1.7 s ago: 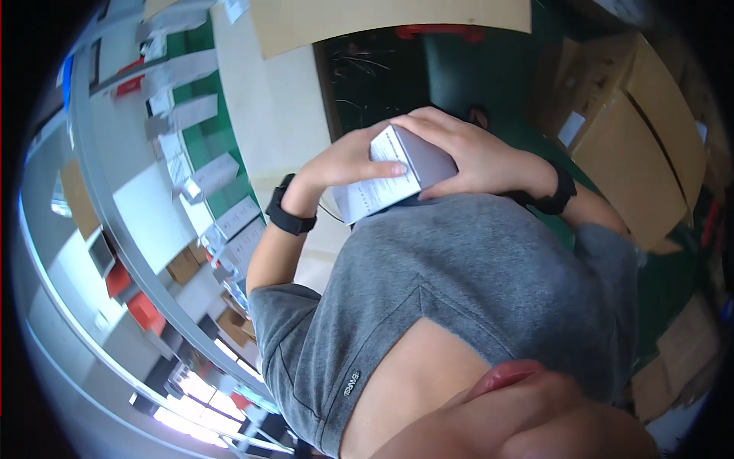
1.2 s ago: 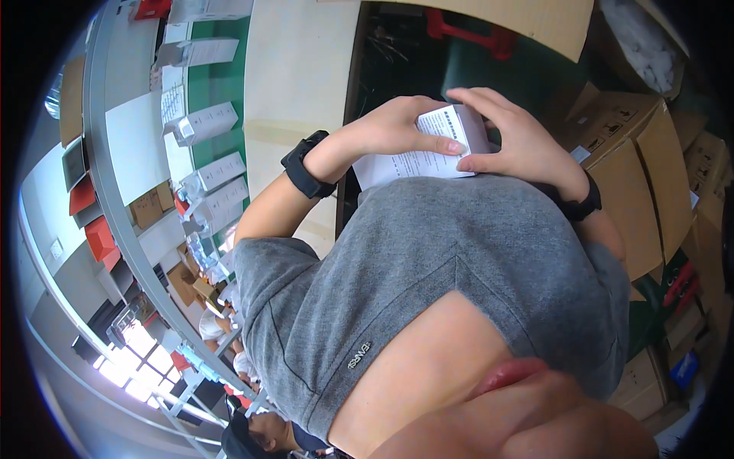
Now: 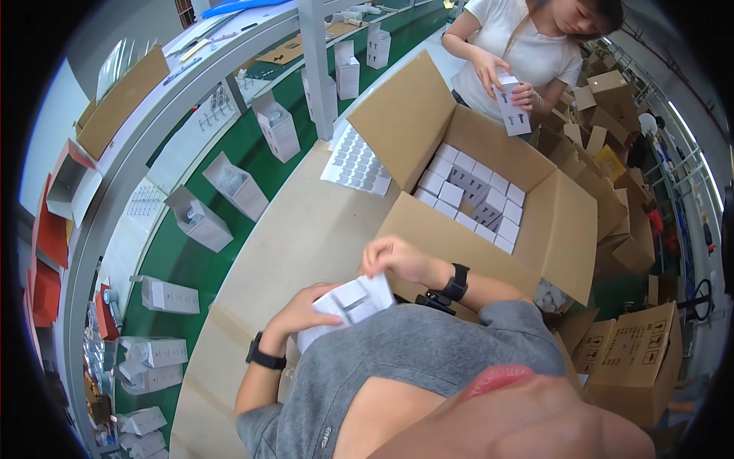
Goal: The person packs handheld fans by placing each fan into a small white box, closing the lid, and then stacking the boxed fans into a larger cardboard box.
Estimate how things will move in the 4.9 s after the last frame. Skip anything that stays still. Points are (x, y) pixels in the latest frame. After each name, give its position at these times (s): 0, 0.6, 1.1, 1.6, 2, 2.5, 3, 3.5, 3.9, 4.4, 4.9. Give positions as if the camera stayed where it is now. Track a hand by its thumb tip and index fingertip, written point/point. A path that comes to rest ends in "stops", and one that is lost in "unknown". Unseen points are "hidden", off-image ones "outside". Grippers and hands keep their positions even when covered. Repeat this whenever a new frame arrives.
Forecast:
small white fan box: (346, 310) (280, 298) (255, 312) (250, 325) (252, 331) (265, 328) (271, 336) (290, 342) (279, 338) (214, 297) (173, 260)
left hand: (343, 328)/(346, 295) (291, 310)/(268, 294) (246, 305)/(254, 314) (246, 298)/(245, 303) (283, 312)/(276, 302) (282, 329)/(281, 324) (302, 324)/(293, 321) (313, 329)/(306, 325) (340, 344)/(338, 335) (234, 255)/(206, 254) (196, 244)/(179, 262)
right hand: (374, 272)/(374, 270) (269, 280)/(277, 276) (281, 338)/(274, 326) (310, 311)/(304, 301) (301, 304)/(291, 302) (295, 317)/(297, 312) (299, 300)/(299, 291) (324, 301)/(322, 289) (349, 311)/(343, 288) (391, 232)/(379, 208) (466, 232)/(471, 211)

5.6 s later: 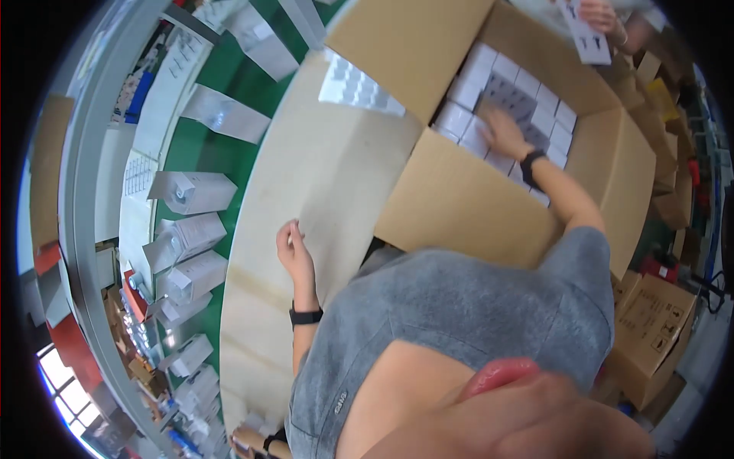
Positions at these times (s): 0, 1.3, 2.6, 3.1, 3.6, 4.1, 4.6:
small white fan box: hidden (492, 73) (378, 235) (380, 221) (394, 218) (383, 238) (359, 240)
left hand: (295, 228)/(298, 223) (333, 189)/(331, 187) (387, 267)/(377, 212) (386, 252)/(375, 200) (400, 244)/(393, 196) (395, 245)/(387, 206) (375, 251)/(348, 204)
right hand: (480, 137)/(484, 123) (494, 90)/(503, 55) (414, 257)/(403, 206) (406, 231)/(389, 187) (425, 211)/(413, 197) (412, 209)/(393, 200) (403, 223)/(375, 183)

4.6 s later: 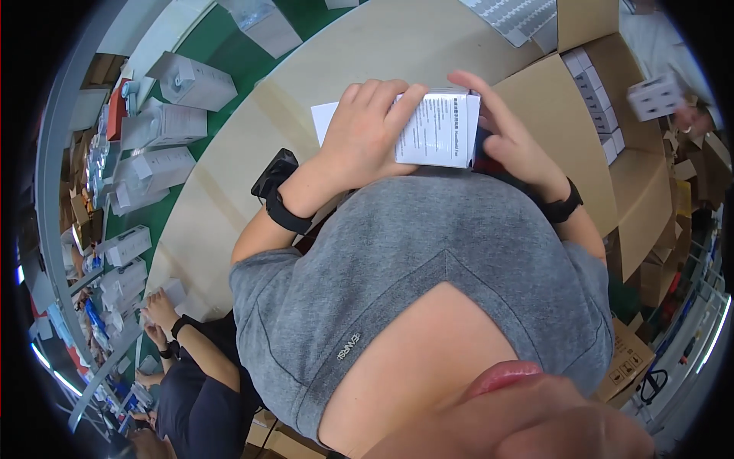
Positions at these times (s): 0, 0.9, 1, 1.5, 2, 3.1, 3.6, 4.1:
small white fan box: (415, 130) (413, 83) (408, 82) (386, 59) (390, 41) (413, 24) (426, 21) (429, 59)
left hand: (420, 152)/(425, 86) (402, 139)/(373, 79) (398, 134)/(366, 80) (387, 86)/(370, 45) (383, 58)/(377, 33) (413, 40)/(415, 30) (414, 41)/(414, 32) (420, 59)/(423, 55)
right hand: (479, 134)/(465, 82) (447, 62)/(435, 34) (433, 42)/(416, 27) (419, 47)/(424, 27) (409, 72)/(388, 55) (431, 36)/(423, 29) (430, 30)/(421, 24) (458, 64)/(457, 61)

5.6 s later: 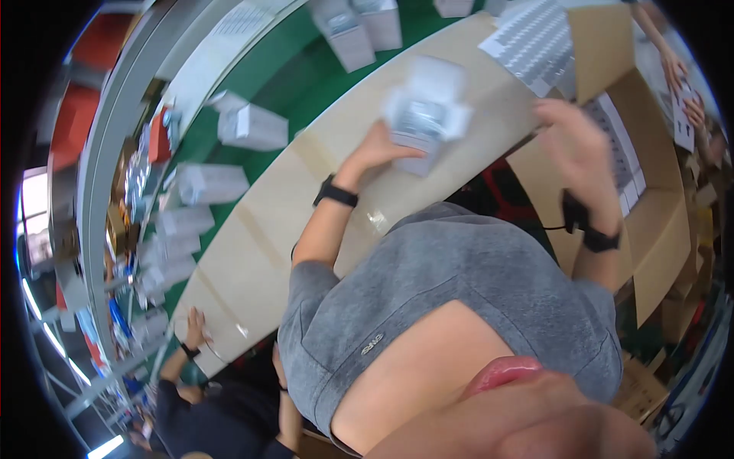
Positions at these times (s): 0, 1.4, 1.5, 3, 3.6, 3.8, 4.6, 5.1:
small white fan box: (422, 120) (238, 103) stops
small white fan box: hidden (584, 187) (588, 194) (514, 196) (506, 195) (521, 190) (433, 101) (440, 98)
left hand: (418, 151)/(412, 117) (352, 159)/(353, 152) (355, 162)/(356, 156) (513, 219)/(547, 149) (496, 213)/(529, 154) (482, 205)/(488, 149) (434, 118)/(408, 109) (406, 93)/(411, 114)
right hand: (553, 138)/(550, 119) (576, 190)/(592, 191) (578, 194)/(595, 197) (564, 200)/(538, 151) (554, 196)/(531, 166) (571, 183)/(555, 156) (421, 34)/(391, 31) (475, 123)/(468, 110)

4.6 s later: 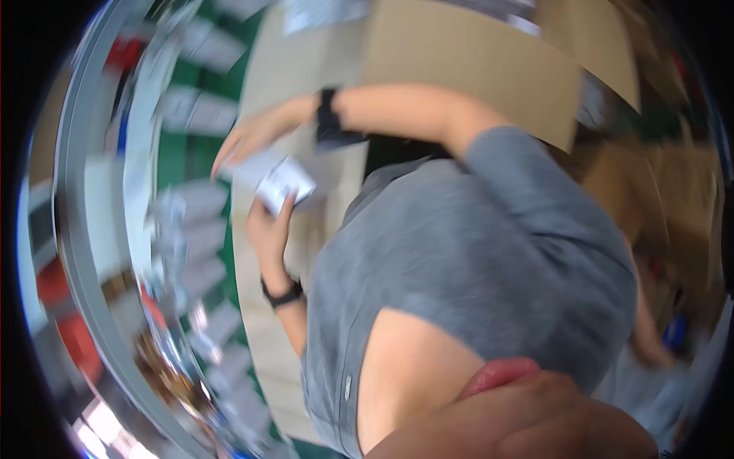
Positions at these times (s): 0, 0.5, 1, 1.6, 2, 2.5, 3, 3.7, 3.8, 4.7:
small white fan box: (282, 186) (290, 172) (301, 145) (301, 135) (309, 143) (313, 159) (309, 198) (312, 175) (328, 171) (375, 122)
blue fan in clear plastic bag: hidden (284, 170) (301, 147) (302, 139) (308, 138) (313, 160) (305, 203) (317, 178) (324, 172) (336, 96)
left hand: (293, 192)/(277, 193) (265, 191)/(281, 194) (297, 154)/(287, 150) (317, 156)/(314, 159) (306, 150)/(299, 147) (323, 170)/(306, 158) (322, 209)/(301, 196) (326, 187)/(304, 169) (336, 181)/(315, 165) (374, 116)/(338, 106)
right hand: (233, 167)/(219, 177) (317, 176)/(304, 177) (317, 139)/(311, 138) (307, 133)/(307, 119) (312, 121)/(314, 118) (330, 131)/(332, 129) (327, 169)/(325, 166) (338, 173)/(304, 166) (344, 168)/(310, 160) (334, 77)/(305, 68)

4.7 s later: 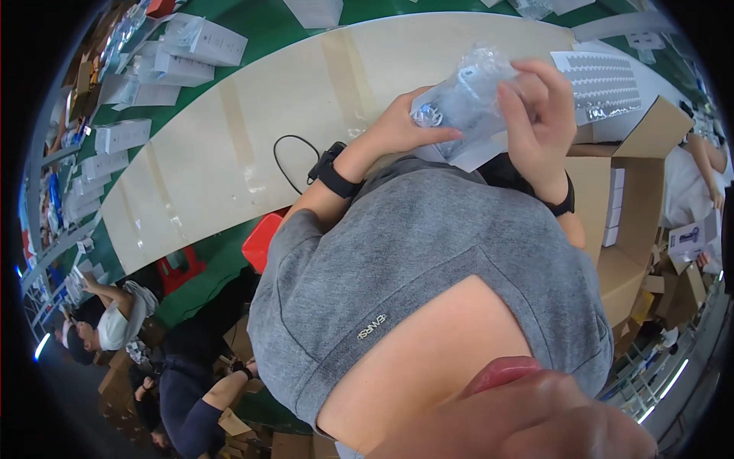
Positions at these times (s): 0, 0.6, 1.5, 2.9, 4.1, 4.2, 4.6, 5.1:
small white fan box: (450, 135) (453, 119) (339, 30) outside outside outside outside hidden
blue fan in clear plastic bag: (473, 92) (511, 74) outside hidden (518, 28) stops
left hand: (459, 136)/(455, 92) (474, 130)/(462, 85) (329, 40)/(301, 34) (413, 42)/(392, 42) (559, 200)/(559, 196) (567, 215)/(564, 217) (550, 202)/(541, 206) (547, 196)/(538, 199)
right hand: (503, 92)/(509, 60) (568, 50)/(610, 35) outside outside (616, 257)/(616, 253) (606, 242)/(605, 240) (552, 203)/(565, 190) (577, 188)/(587, 182)

